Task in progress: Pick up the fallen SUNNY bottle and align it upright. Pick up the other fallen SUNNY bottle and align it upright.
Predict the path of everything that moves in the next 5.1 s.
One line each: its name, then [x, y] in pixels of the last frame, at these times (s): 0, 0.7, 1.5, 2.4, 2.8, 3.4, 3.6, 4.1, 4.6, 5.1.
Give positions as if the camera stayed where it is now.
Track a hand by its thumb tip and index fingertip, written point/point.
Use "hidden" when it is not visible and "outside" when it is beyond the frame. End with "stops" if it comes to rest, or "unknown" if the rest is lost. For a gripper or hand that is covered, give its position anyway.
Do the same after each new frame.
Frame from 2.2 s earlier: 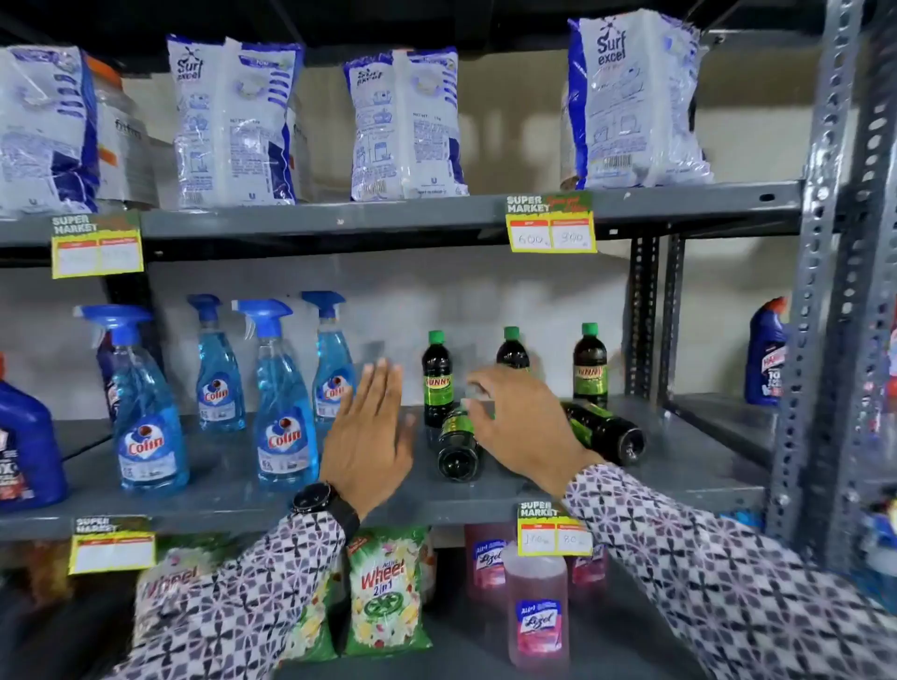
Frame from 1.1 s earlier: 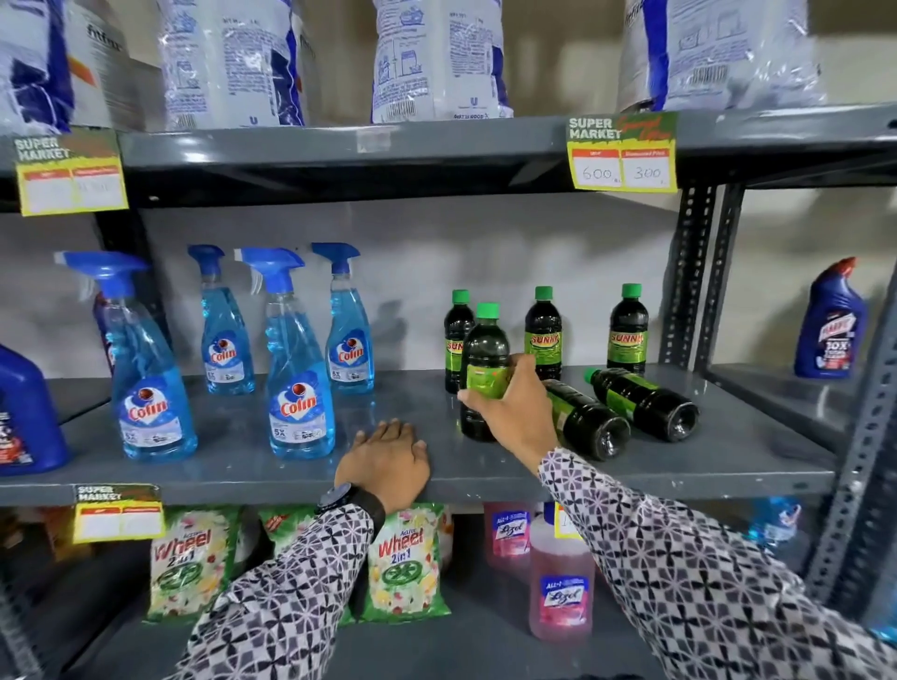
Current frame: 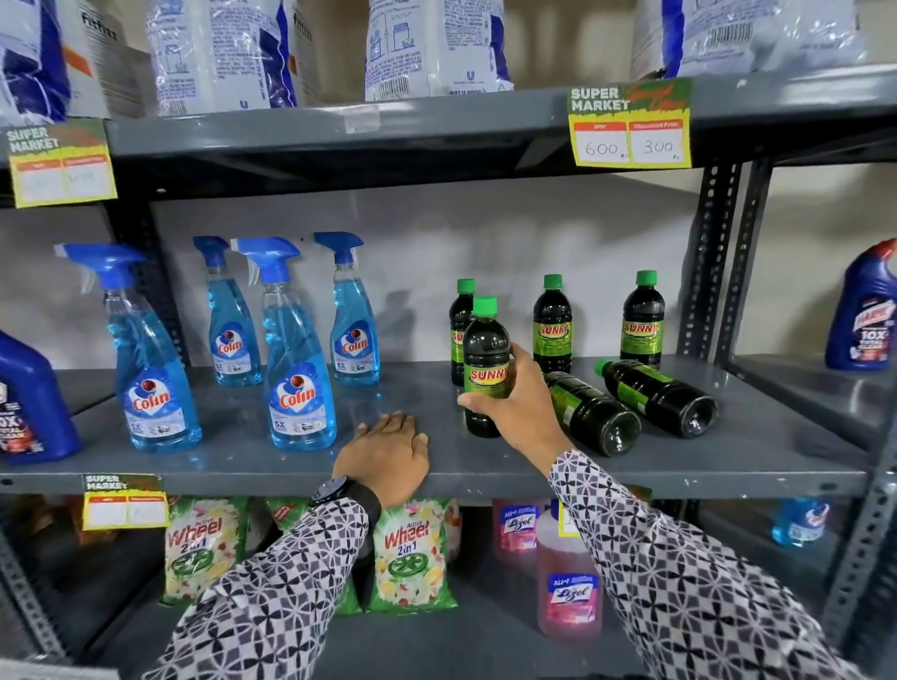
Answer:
dark SUNNY bottle with green cap: [486, 372] [484, 390] stops
dark SUNNY bottle with green cap: [587, 412] [587, 412] [580, 413] [578, 368] [571, 368] [569, 368] [569, 369] [578, 371] [597, 391] [593, 391]
left hand: [418, 434]/[410, 413] [418, 435]/[409, 416] [447, 434]/[438, 416] stops
right hand: [459, 400]/[492, 347] [459, 434]/[488, 387] [555, 407]/[577, 394] [542, 385]/[598, 353] [569, 394]/[570, 356] [571, 397]/[572, 354] [556, 408]/[566, 356] [550, 402]/[577, 366] [574, 445]/[599, 392] [675, 339]/[691, 328]

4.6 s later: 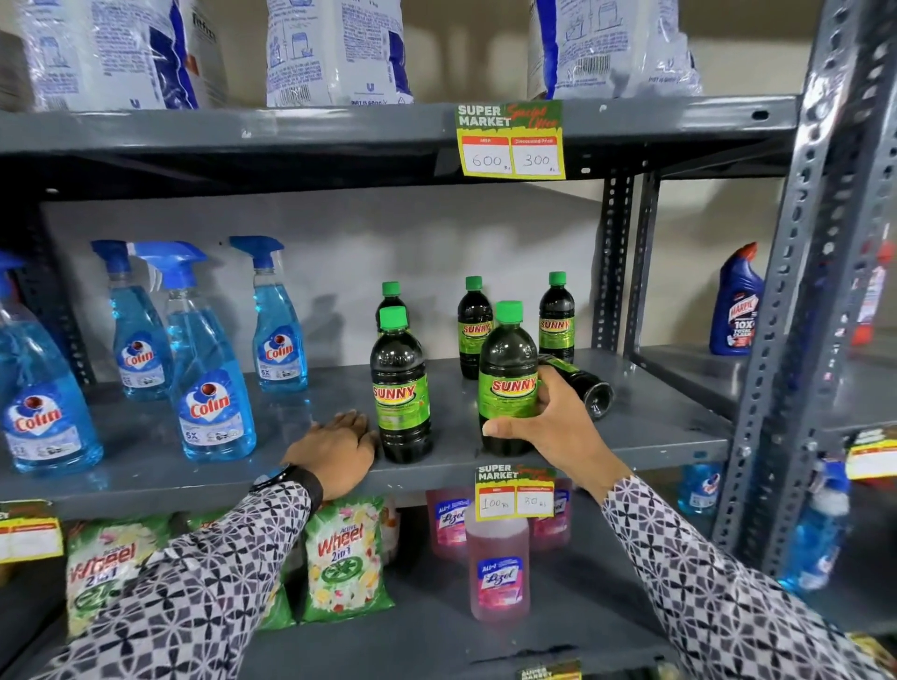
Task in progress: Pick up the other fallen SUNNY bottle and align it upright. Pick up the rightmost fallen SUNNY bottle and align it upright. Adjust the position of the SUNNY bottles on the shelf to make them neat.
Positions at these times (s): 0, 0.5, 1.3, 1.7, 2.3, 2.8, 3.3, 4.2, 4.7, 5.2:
dark SUNNY bottle with green cap: [577, 386] [577, 386] [578, 334] [586, 354] [592, 354] [595, 355] [592, 355] [626, 376] stops
left hand: [371, 431]/[367, 411] [370, 431]/[367, 411] [373, 428]/[371, 409] [372, 428]/[372, 410] [374, 428]/[378, 410] [373, 428]/[378, 409] [371, 429]/[377, 410] [374, 430]/[376, 419] [357, 431]/[365, 420] [382, 438]/[386, 415]
right hand: [486, 434]/[510, 383] [571, 332]/[585, 322] [556, 366]/[592, 333] [557, 384]/[600, 348] [581, 382]/[608, 340] [575, 389]/[599, 349] [576, 397]/[596, 356] [617, 403]/[667, 361] [419, 442]/[443, 382] [400, 443]/[417, 391]

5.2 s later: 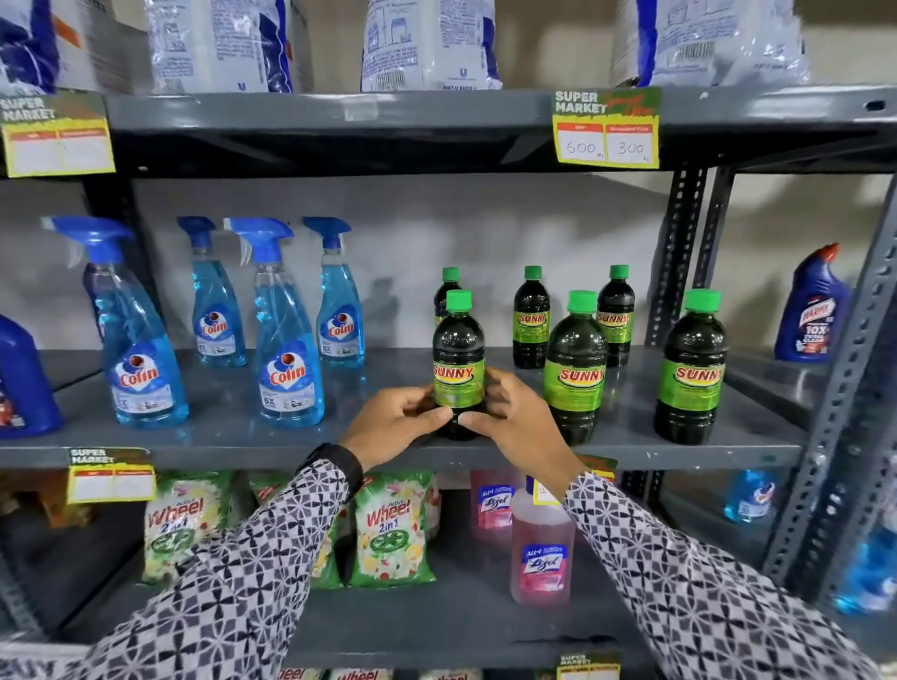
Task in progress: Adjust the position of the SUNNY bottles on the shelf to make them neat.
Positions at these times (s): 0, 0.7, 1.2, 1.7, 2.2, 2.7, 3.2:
left hand: [447, 417]/[451, 395] [450, 418]/[446, 383] [562, 410]/[526, 363] [575, 418]/[561, 363] [629, 421]/[623, 393] [687, 395]/[663, 365] [691, 411]/[661, 370]
right hand: [463, 423]/[479, 375] [474, 433]/[485, 376] [580, 431]/[603, 373] [592, 427]/[602, 375] [699, 418]/[714, 386] [697, 417]/[709, 370] [710, 423]/[717, 370]

